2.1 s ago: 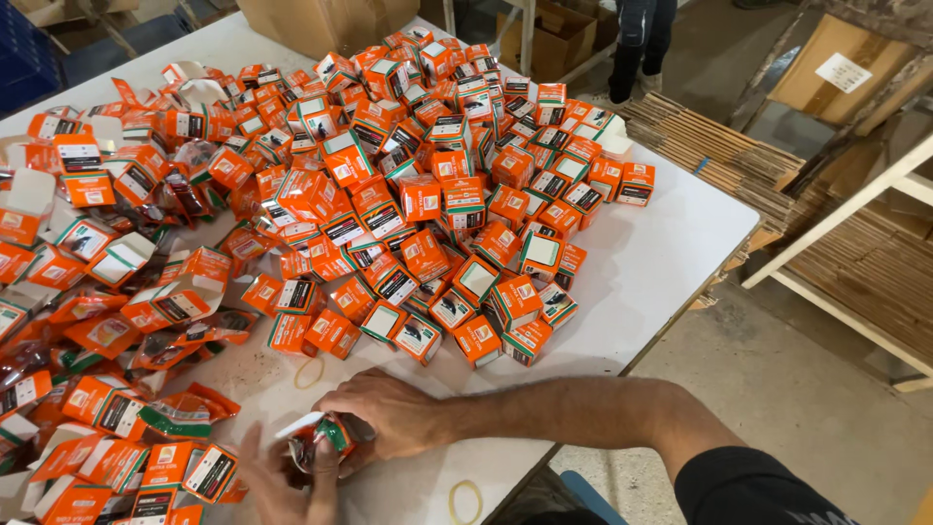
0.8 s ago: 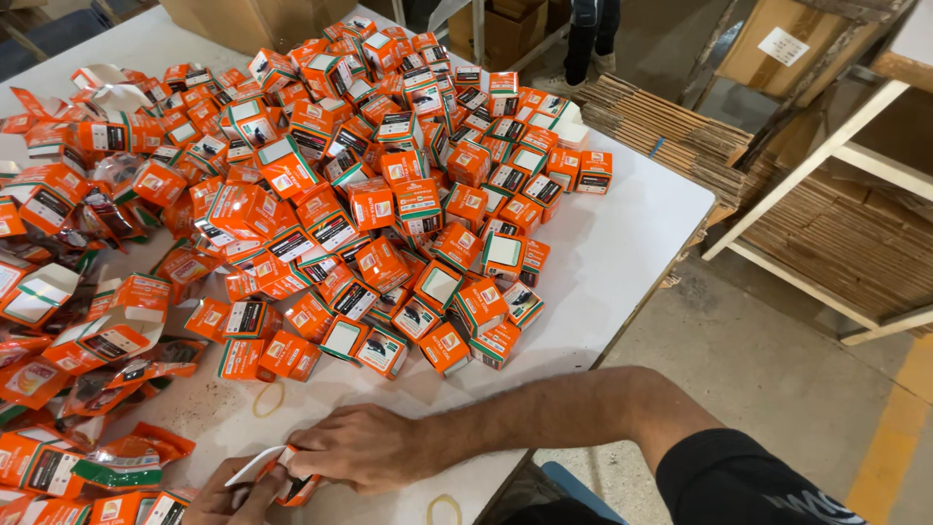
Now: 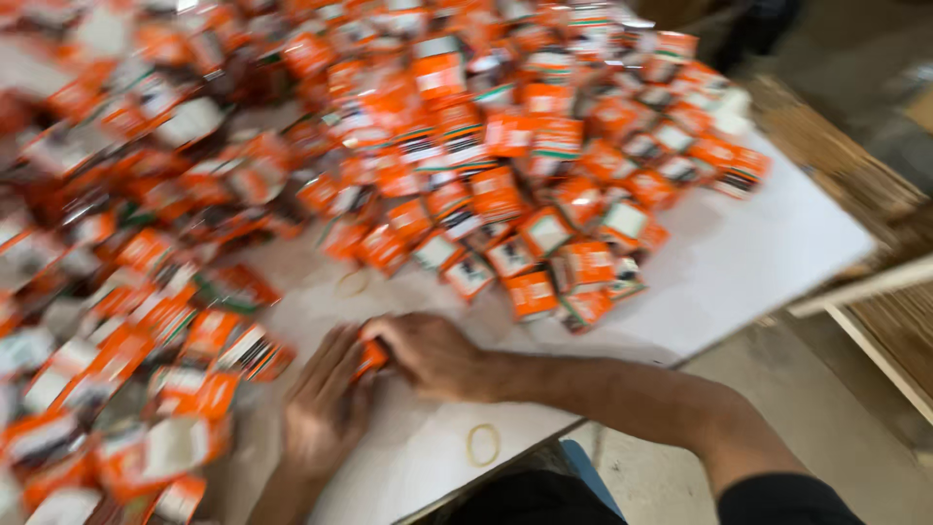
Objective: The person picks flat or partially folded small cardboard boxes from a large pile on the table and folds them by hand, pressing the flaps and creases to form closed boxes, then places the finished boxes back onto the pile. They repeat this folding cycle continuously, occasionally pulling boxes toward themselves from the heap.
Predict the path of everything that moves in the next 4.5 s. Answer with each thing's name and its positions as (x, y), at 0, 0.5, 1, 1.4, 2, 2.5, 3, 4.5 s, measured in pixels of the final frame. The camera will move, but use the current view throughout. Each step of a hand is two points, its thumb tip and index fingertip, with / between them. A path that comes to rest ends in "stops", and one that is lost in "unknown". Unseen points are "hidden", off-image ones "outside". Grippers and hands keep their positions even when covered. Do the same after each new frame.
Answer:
small orange cardboard box: (370, 354) (356, 340) (391, 181) hidden hidden hidden hidden hidden
small orange cardboard box: (257, 354) (257, 354) (240, 346) (365, 320) (367, 305) (367, 329) (352, 322) (386, 329)
orange and green plastic pouch: (242, 287) (242, 287) (242, 287) (242, 287) (242, 287) (316, 323) (278, 348) (347, 353)
left hand: (364, 379)/(356, 344) (366, 373)/(357, 355) (260, 375)/(222, 336) (254, 337)/(222, 306) (309, 281)/(304, 268) (283, 326)/(281, 285) (279, 344)/(210, 312) (385, 334)/(326, 306)
right hand: (382, 373)/(371, 337) (390, 355)/(348, 306) (368, 267)/(373, 206) (362, 356)/(322, 325) (370, 342)/(361, 273) (374, 368)/(361, 316) (357, 366)/(340, 309) (386, 355)/(364, 319)

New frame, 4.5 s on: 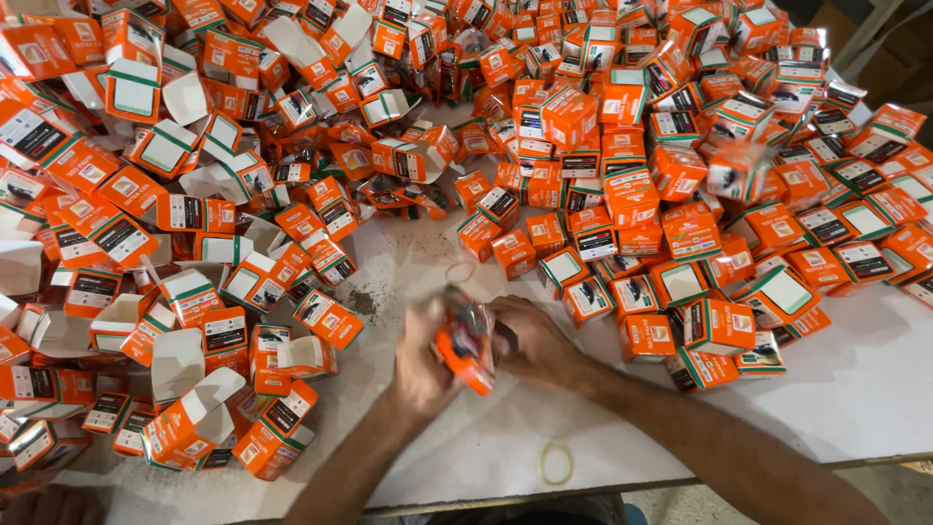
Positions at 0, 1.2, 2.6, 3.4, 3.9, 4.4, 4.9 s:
small orange cardboard box: (493, 332) (463, 325) (472, 349) (477, 351) (481, 360) (648, 129) hidden
small orange cardboard box: (329, 318) (329, 318) (329, 318) (329, 318) (329, 318) (329, 318) (382, 317)
left hand: (500, 336)/(460, 294) (467, 333)/(442, 300) (467, 372)/(466, 328) (470, 392)/(465, 372) (478, 398)/(473, 382) (450, 358)/(440, 334) (363, 301)/(348, 279)
right hand: (488, 355)/(478, 317) (472, 365)/(468, 313) (484, 367)/(488, 320) (491, 375)/(474, 318) (506, 391)/(463, 332) (516, 268)/(550, 208) (474, 360)/(457, 305)

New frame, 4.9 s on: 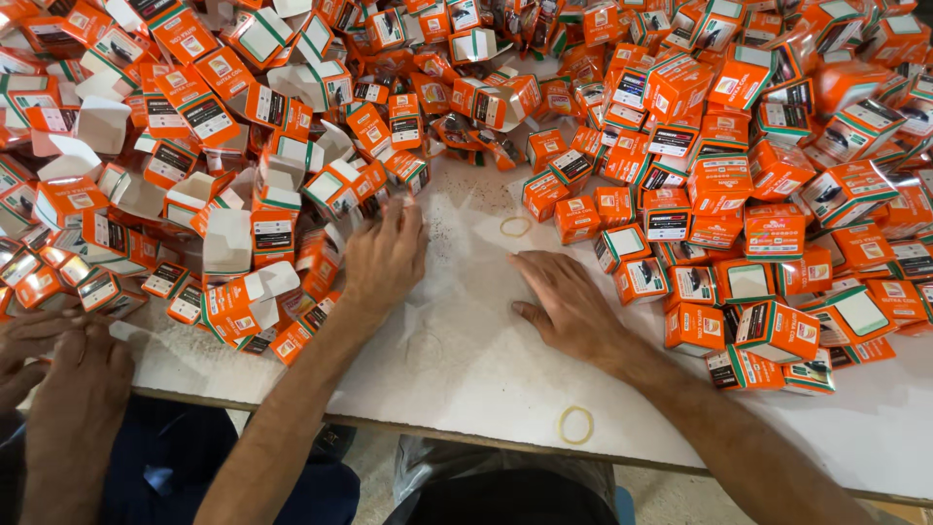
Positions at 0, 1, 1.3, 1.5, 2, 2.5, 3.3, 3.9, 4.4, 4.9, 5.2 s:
small orange cardboard box: (430, 253) (530, 275) (526, 274) (548, 285) (523, 274) (519, 270) (519, 280) (520, 286) (526, 272) hidden hidden
small orange cardboard box: (359, 272) (359, 272) (359, 272) (359, 272) (359, 272) (359, 272) (359, 272) (359, 272) (359, 272) (421, 274) (464, 275)
orange and green plastic pouch: hidden hidden (503, 150) (535, 293) (521, 273) (511, 272) hidden hidden hidden hidden hidden
left hand: (422, 230)/(413, 205) (524, 156)/(528, 143) (497, 186)/(503, 151) (516, 303)/(523, 276) (518, 292)/(517, 261) (512, 261)/(501, 257) (508, 272)/(517, 251) (515, 302)/(513, 289) (488, 303)/(480, 273) (440, 297)/(423, 264) (474, 303)/(481, 288)
right hand: (515, 311)/(512, 253) (521, 299)/(528, 248) (524, 307)/(536, 256) (527, 313)/(531, 266) (515, 310)/(520, 263) (512, 306)/(535, 243) (516, 309)/(530, 275) (519, 305)/(539, 265) (558, 283)/(525, 250) (531, 273)/(552, 212) (484, 334)/(498, 251)

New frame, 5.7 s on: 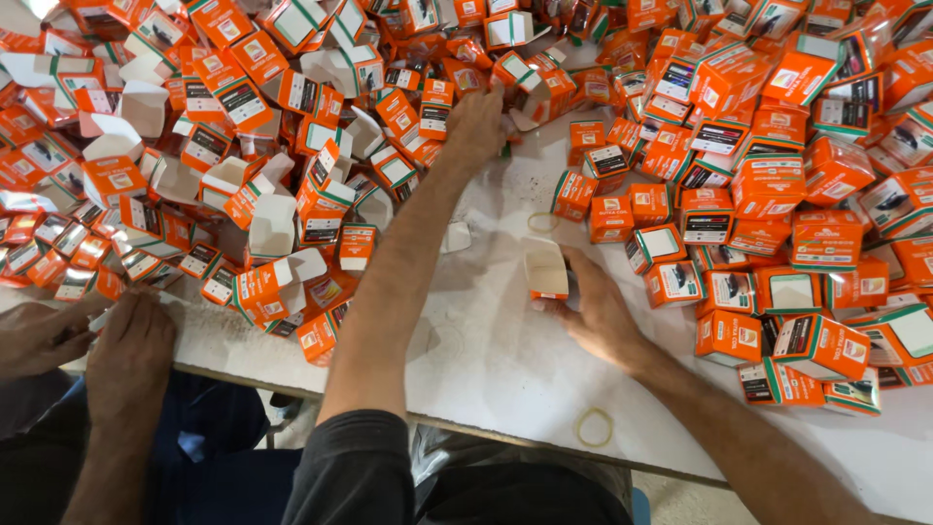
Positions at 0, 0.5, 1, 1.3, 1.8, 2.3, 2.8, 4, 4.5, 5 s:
small orange cardboard box: (547, 274) (552, 282) (553, 302) (544, 280) (538, 276) (537, 278) (541, 286) hidden hidden hidden
small orange cardboard box: (446, 238) (446, 238) (446, 238) (446, 238) (446, 238) (446, 238) (446, 238) (549, 259) (561, 258) (539, 280)
orange and green plastic pouch: hidden (493, 114) (553, 284) (548, 280) (538, 283) hidden hidden hidden hidden hidden
orange and green plastic pouch: hidden (493, 165) (493, 165) (493, 165) (493, 165) (493, 165) (493, 165) (493, 165) (508, 165) (500, 275)
left hand: (514, 117)/(504, 65) (507, 116)/(508, 94) (538, 305)/(550, 293) (535, 308)/(545, 271) (531, 268)/(527, 255) (516, 265)/(524, 271) (534, 305)/(543, 274) (515, 292)/(522, 239) (502, 187)/(530, 154) (493, 304)/(510, 275)
right hand: (534, 304)/(550, 252) (543, 313)/(553, 259) (536, 323)/(540, 265) (532, 320)/(548, 274) (529, 315)/(564, 247) (549, 311)/(543, 276) (545, 310)/(565, 276) (526, 305)/(551, 244) (554, 293)/(570, 240) (536, 315)/(543, 268)

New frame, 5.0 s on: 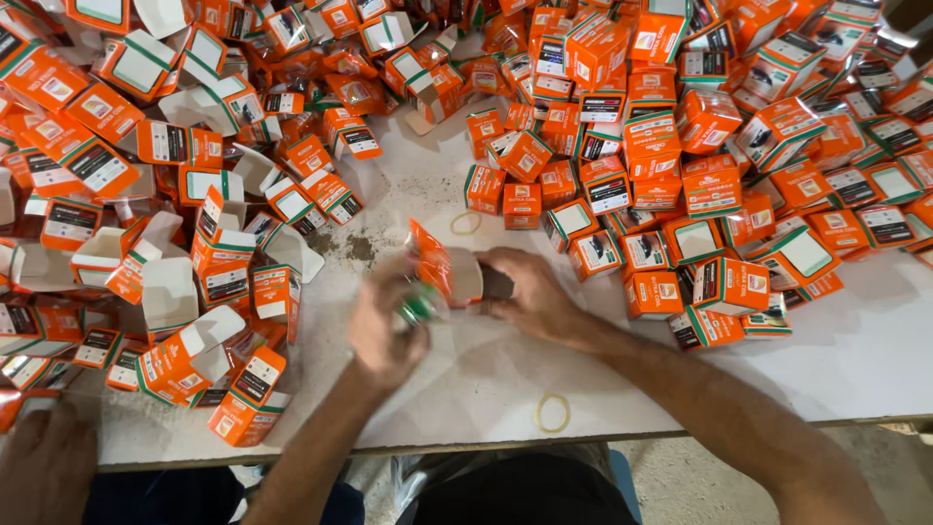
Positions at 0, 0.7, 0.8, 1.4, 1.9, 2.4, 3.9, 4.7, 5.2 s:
small orange cardboard box: (461, 277) (455, 279) (455, 282) (453, 277) (462, 280) (466, 294) (475, 242) hidden hidden
small orange cardboard box: (248, 397) (248, 397) (248, 397) (248, 397) (248, 397) (248, 397) (248, 397) (439, 311) (478, 258)
orange and green plastic pouch: (424, 280) (461, 283) (454, 278) hidden hidden hidden hidden hidden hidden
left hand: (425, 310)/(432, 278) (456, 290)/(456, 271) (454, 281)/(426, 252) (457, 287)/(453, 271) (457, 273)/(463, 267) (464, 322)/(465, 281) (413, 350)/(403, 317) (447, 302)/(455, 297) (415, 95)/(388, 65)
right hand: (472, 310)/(468, 262) (461, 321)/(457, 269) (462, 321)/(458, 268) (469, 311)/(455, 266) (479, 310)/(470, 280) (472, 316)/(488, 272) (501, 250)/(482, 221) (444, 353)/(456, 249) (469, 298)/(473, 239)

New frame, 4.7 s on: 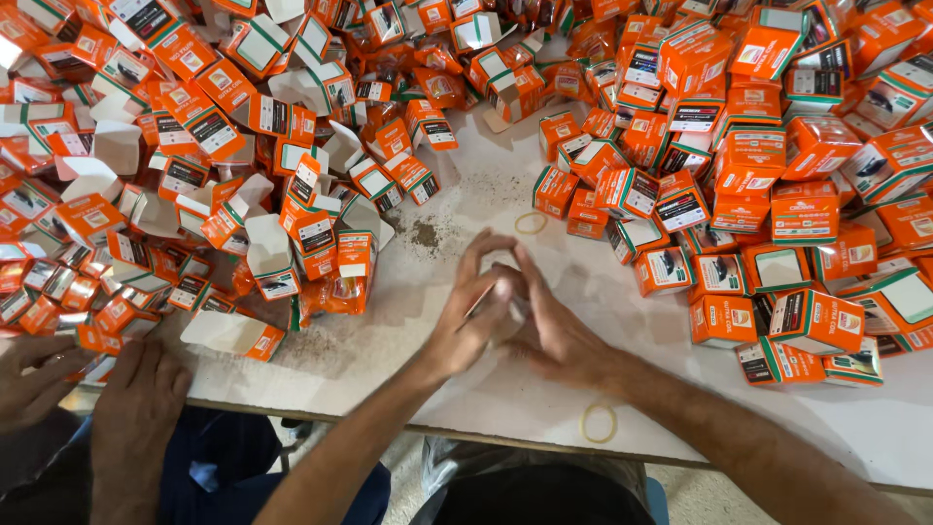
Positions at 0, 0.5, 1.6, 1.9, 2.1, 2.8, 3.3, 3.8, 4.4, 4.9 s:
small orange cardboard box: (503, 303) (536, 268) (528, 282) (522, 280) (520, 276) (515, 279) (519, 286) (529, 301) (524, 292) (532, 289)
left hand: (507, 298)/(514, 295) (497, 94)/(475, 63) (517, 318)/(519, 300) (515, 308)/(522, 271) (527, 298)/(528, 268) (520, 273)/(517, 277) (511, 284)/(512, 279) (536, 327)/(535, 287) (530, 311)/(525, 295) (512, 326)/(522, 302)
right hand: (497, 348)/(523, 247) (526, 299)/(538, 240) (531, 315)/(520, 273) (531, 315)/(524, 271) (528, 317)/(523, 269) (523, 321)/(538, 259) (526, 323)/(529, 288) (537, 317)/(553, 275) (525, 318)/(549, 274) (533, 312)/(544, 268)

